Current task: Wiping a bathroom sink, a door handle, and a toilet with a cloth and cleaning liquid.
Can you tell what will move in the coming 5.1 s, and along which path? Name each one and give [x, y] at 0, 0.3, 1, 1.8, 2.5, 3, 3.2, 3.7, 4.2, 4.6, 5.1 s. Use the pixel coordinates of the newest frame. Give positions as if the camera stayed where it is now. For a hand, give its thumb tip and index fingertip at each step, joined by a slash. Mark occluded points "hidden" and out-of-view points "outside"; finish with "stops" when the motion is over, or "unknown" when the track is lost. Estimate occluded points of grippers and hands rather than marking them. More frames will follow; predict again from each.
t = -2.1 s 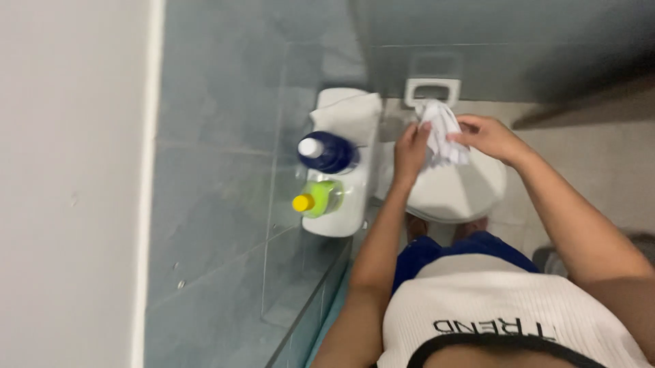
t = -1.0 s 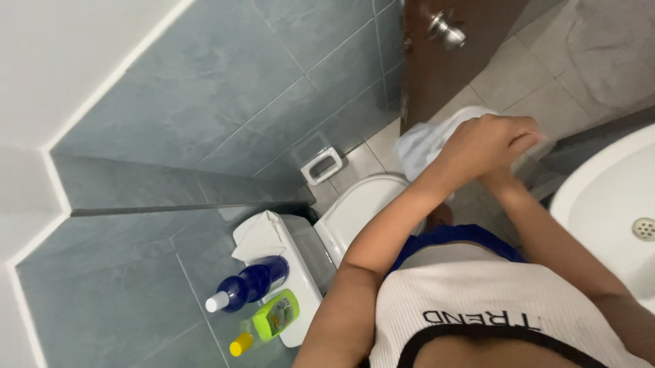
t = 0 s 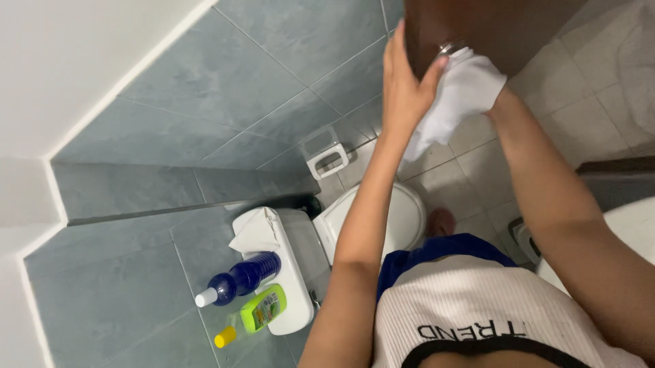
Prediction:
bluish-white cloth: [455, 97] [471, 93] [473, 78] [479, 121] [455, 171] [536, 95] [544, 100] [543, 142] [486, 126] [570, 96] [524, 140]
brown wooden door: [481, 31] [491, 31] [481, 37] [494, 54] [542, 87] [637, 79] [652, 83] outside [630, 89] [653, 88] [645, 85]
left hand: [444, 60]/[399, 23] [447, 24]/[416, 12] [460, 41]/[423, 23] [467, 53]/[433, 34] [440, 173]/[445, 163] [531, 113]/[533, 106] [519, 118]/[542, 95] [549, 125]/[561, 126] [497, 123]/[494, 122] [547, 113]/[545, 101] [528, 101]/[533, 121]
right hand: [455, 70]/[470, 43] [460, 60]/[477, 41] [473, 64]/[473, 54] [461, 105]/[466, 103] [495, 187]/[496, 175] [601, 109]/outside [615, 116]/outside outside [650, 122]/outside [641, 127]/outside outside

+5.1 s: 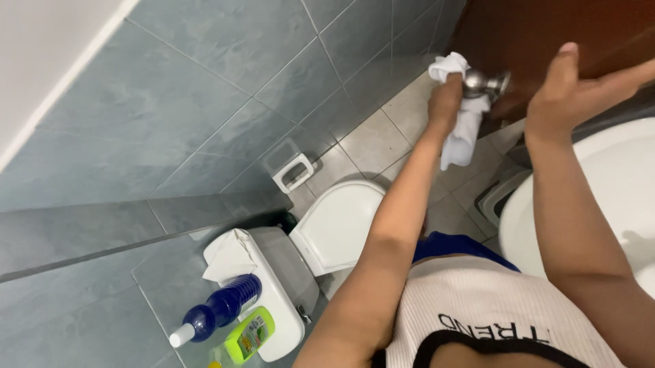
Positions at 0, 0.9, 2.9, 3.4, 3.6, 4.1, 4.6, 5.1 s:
bluish-white cloth: [461, 110] [491, 139] [253, 236] [227, 292] [211, 291] [245, 291] [262, 252] [181, 251]
brown wooden door: [542, 41] [561, 54] [350, 146] stops
left hand: [455, 75]/[464, 92] [492, 90]/[486, 103] [241, 251]/[242, 236] [209, 306]/[211, 293] [234, 304]/[238, 295] [230, 294]/[244, 283] [248, 269]/[245, 259] [279, 301]/[278, 293]
right hand: [563, 64]/outside [646, 50]/[632, 74] [324, 177]/[302, 158] [215, 277]/[210, 276] [175, 293]/[172, 291] [186, 272]/[170, 255] [256, 252]/[256, 238] [173, 243]/[175, 240]

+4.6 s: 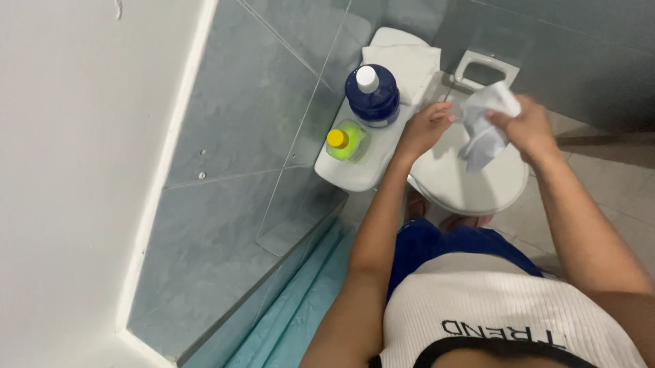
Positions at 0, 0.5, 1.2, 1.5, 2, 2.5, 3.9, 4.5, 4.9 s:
bluish-white cloth: [488, 123] [411, 12] [379, 53] stops
off-white wiping towel: [406, 67] [407, 67] [409, 66] [408, 49] [476, 73] outside outside [549, 237] [531, 199]
left hand: [453, 117]/[452, 103] [413, 166]/[410, 156] [405, 167]/[403, 156] [410, 155]/[409, 143] [451, 103]/[433, 83] outside outside [515, 224]/[525, 214] [510, 226]/[515, 219]
right hand: [489, 115]/[499, 104] outside [410, 66]/[418, 55] [412, 53]/[423, 36] [489, 75]/[493, 47] outside outside [606, 230]/[594, 218] [570, 206]/[569, 196]

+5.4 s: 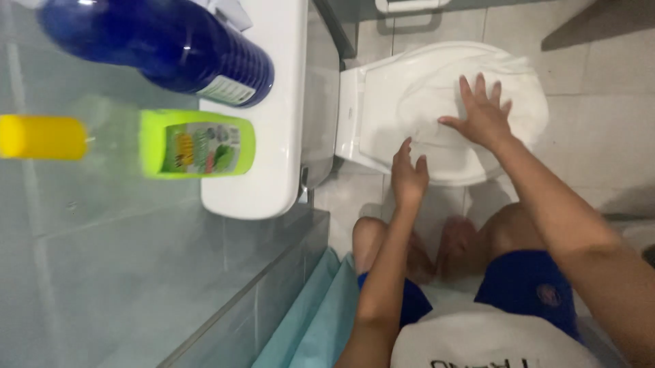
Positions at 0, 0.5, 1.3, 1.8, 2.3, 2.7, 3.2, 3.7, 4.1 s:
off-white wiping towel: [466, 107] [432, 100] [436, 104] [441, 152] [448, 103] [418, 160] [422, 130] [409, 120] [419, 171]
left hand: [423, 159]/[410, 142] [385, 147]/[380, 135] [350, 203]/[348, 195] [368, 194]/[368, 187] [388, 182]/[386, 171] [399, 173]/[388, 148] [407, 150]/[411, 127] [370, 213]/[361, 197] [367, 218]/[361, 206]
right hand: [437, 123]/[459, 78] [392, 112]/[391, 90] [391, 110]/[401, 81] [442, 176]/[439, 150] [403, 110]/[411, 84] [410, 153]/[406, 143] [448, 130]/[436, 116] [383, 139]/[398, 104] [419, 189]/[409, 169]

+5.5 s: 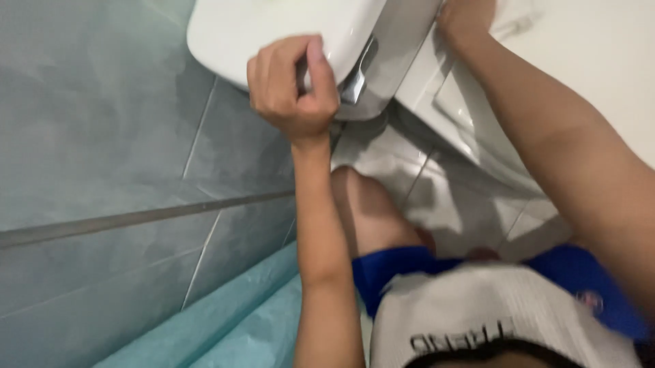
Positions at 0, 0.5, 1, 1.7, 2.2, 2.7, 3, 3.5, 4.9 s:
off-white wiping towel: [507, 18] [457, 70] [503, 127] [539, 106] outside [592, 91] [608, 53] [634, 75] [518, 68]
left hand: [312, 39]/[314, 35] [318, 28]/[316, 32] [306, 11]/[306, 15] [299, 7]/[303, 11] [298, 6]/[302, 12] [310, 16]/[314, 20] [540, 45]/[559, 10] [601, 97]/[619, 47] [485, 90]/[483, 55]
right hand: [446, 20]/[447, 23] [419, 90]/[418, 68] [509, 170]/[482, 159] [491, 120]/[482, 93] outside/[624, 7] [556, 97]/[562, 68] [549, 47]/[560, 21] [573, 106]/[576, 86] [470, 98]/[464, 89]

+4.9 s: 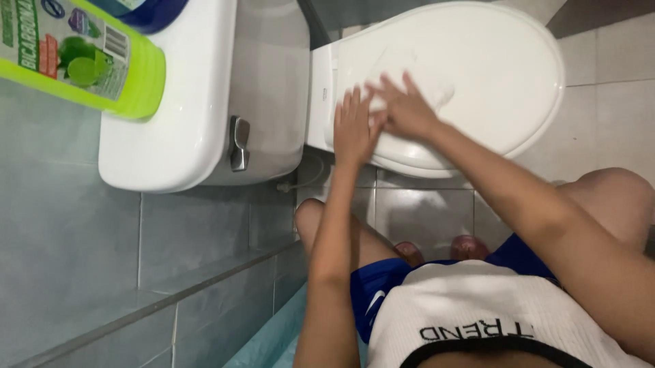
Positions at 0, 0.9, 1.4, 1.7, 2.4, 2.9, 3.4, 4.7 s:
off-white wiping towel: [404, 90] [450, 135] [511, 50] [408, 29] [502, 44] [409, 118] [517, 41] outside
left hand: [387, 116]/[373, 90] [427, 178]/[412, 144] [481, 91]/[467, 52] [405, 121]/[380, 92] [370, 154]/[347, 135] [390, 153]/[371, 132] [414, 144]/[398, 119] unknown
right hand: [382, 126]/[374, 121] [423, 186]/[411, 172] [471, 58]/[473, 36] [374, 42]/[373, 20] [477, 59]/[481, 33] [392, 159]/[375, 142] [479, 52]/[482, 25] outside

